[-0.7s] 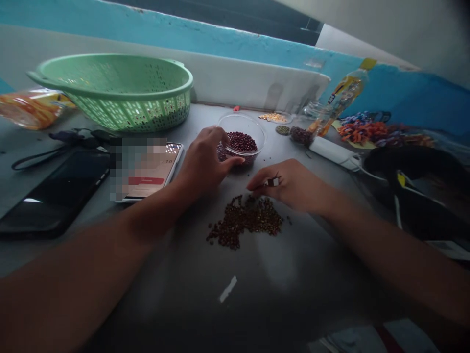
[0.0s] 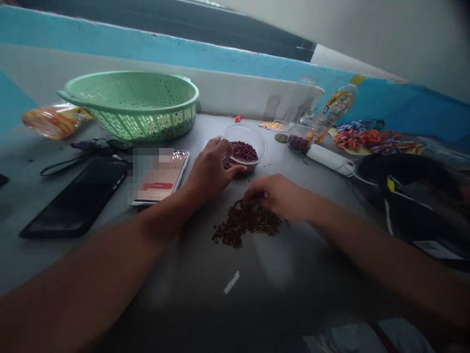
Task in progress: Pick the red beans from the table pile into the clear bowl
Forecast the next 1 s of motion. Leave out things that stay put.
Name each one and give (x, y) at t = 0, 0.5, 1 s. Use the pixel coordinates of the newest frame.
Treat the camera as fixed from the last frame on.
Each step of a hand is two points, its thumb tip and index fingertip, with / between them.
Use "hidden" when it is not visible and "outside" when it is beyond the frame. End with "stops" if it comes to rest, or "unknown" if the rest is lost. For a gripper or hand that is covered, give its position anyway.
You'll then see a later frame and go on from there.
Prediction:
clear plastic bowl of red beans: (242, 149) (241, 148) (224, 145)
left hand: (240, 167)/(233, 156) (241, 166)/(234, 156) (226, 156)/(216, 147)
right hand: (253, 201)/(243, 207) (253, 165)/(244, 166) (249, 174)/(234, 167)

